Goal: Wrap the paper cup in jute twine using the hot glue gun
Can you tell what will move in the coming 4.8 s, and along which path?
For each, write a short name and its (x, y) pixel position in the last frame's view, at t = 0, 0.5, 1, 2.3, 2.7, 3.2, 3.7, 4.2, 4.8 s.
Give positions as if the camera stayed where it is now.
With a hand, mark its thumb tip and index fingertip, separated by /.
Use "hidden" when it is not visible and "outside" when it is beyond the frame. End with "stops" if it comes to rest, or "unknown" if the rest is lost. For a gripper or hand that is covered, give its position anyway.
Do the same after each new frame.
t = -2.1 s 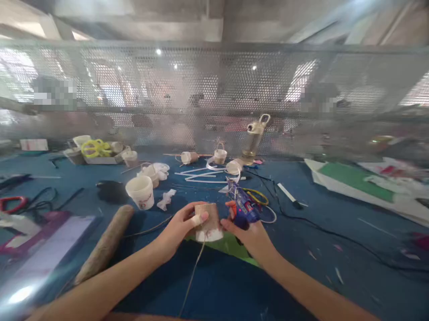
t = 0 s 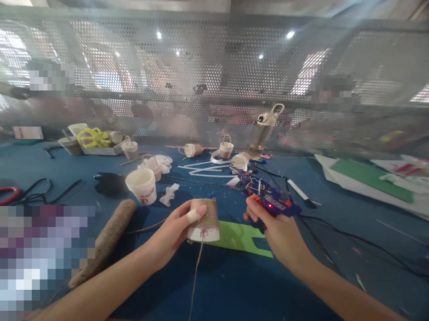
blue hot glue gun: (273, 202) (266, 211) (265, 214) (269, 255) (271, 257) (268, 255) stops
strand of jute twine: (196, 270) (198, 275) (198, 271) (201, 270) (202, 268) (204, 268) stops
left hand: (207, 205)/(210, 204) (212, 209)/(215, 211) (207, 205)/(210, 204) (199, 198)/(207, 199) (198, 199)/(206, 201) (201, 201)/(207, 203) (203, 201)/(207, 204) stops
right hand: (249, 200)/(249, 204) (244, 206)/(245, 210) (243, 213)/(250, 221) (251, 248)/(261, 250) (257, 245)/(266, 250) (261, 248)/(266, 249) (266, 255)/(267, 251) (261, 256)/(266, 251) (261, 258)/(266, 250)

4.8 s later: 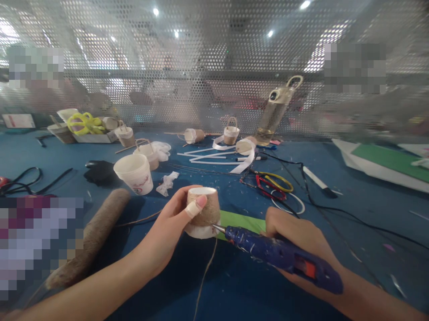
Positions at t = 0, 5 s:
strand of jute twine: (207, 268) (198, 270)
left hand: (205, 193)/(206, 190) (196, 188)/(205, 189)

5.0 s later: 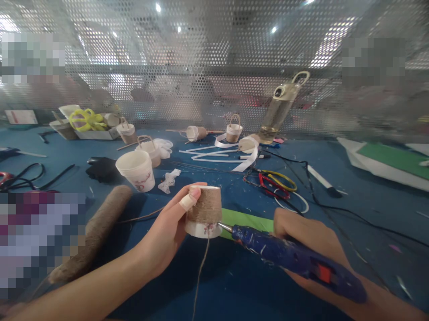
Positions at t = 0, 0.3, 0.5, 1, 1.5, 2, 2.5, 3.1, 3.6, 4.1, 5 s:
paper cup wrapped in jute twine: (203, 212) (197, 204) (197, 202) (208, 209) (205, 207) (207, 211) (214, 220) (217, 225) (219, 228) (217, 224) (215, 224)
blue hot glue gun: hidden hidden (255, 230) (240, 225) stops
strand of jute twine: (201, 267) (193, 264) (196, 263) (211, 272) (250, 259) (251, 265) (247, 270) (240, 269) (240, 269) (236, 267) (237, 276)
left hand: (199, 186)/(208, 187) (189, 178)/(200, 179) (189, 178)/(197, 176) (203, 189)/(206, 179) (204, 189)/(205, 179) (204, 190)/(209, 182) (207, 194)/(217, 190) (210, 199)/(221, 192) (210, 203)/(221, 192) (215, 203)/(223, 193) (220, 211)/(221, 193)

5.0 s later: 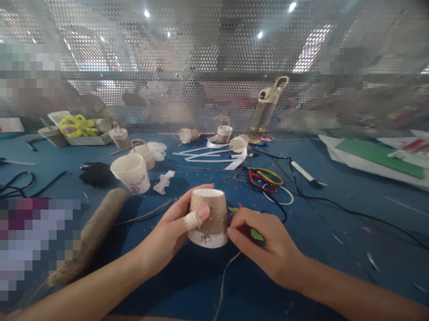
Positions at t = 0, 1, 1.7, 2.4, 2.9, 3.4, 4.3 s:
paper cup wrapped in jute twine: (208, 218) (192, 206) (193, 208) (193, 212) stops
blue hot glue gun: (236, 221) (234, 220) (285, 202) (278, 244) (279, 250) (280, 252) (280, 255)
strand of jute twine: (229, 262) (219, 264) (216, 263) (213, 264) (213, 262) (215, 262) (215, 259)
left hand: (211, 204)/(213, 189) (186, 187)/(202, 184) (185, 188)/(201, 183) (186, 187)/(201, 182) (186, 190)/(200, 182) stops
right hand: (229, 230)/(239, 245) (256, 225)/(235, 212) (254, 200)/(263, 208) (254, 236)/(276, 240) (257, 238)/(275, 241) stops

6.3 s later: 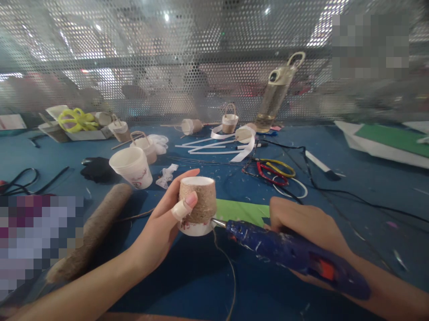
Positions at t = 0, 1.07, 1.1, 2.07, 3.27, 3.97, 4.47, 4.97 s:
strand of jute twine: (229, 259) (220, 257) (220, 257) (212, 260) (212, 260) (215, 260) (210, 262) (209, 262)
left hand: (195, 189)/(197, 172) (192, 183)/(200, 176) (191, 183)/(200, 176) (186, 181)/(199, 174) (190, 183)/(202, 176) (191, 183)/(203, 177) (185, 181)/(199, 176) (186, 182)/(200, 176)

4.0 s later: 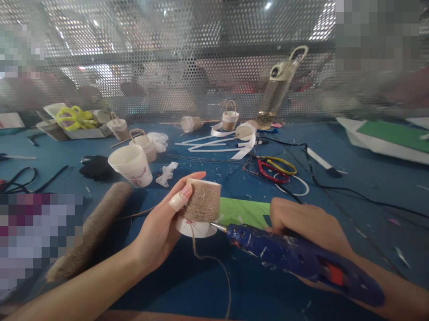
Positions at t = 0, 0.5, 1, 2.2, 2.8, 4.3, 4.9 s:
blue hot glue gun: (299, 259) (297, 252) (298, 252) (298, 250) (302, 253) (301, 255) hidden
strand of jute twine: (215, 259) (210, 261) (209, 261) (202, 266) stops
left hand: (191, 182)/(203, 175) (185, 179)/(199, 174) stops
right hand: (272, 222)/(293, 242) (270, 233)/(291, 241) (268, 232)/(292, 240) (270, 230)/(292, 240) stops

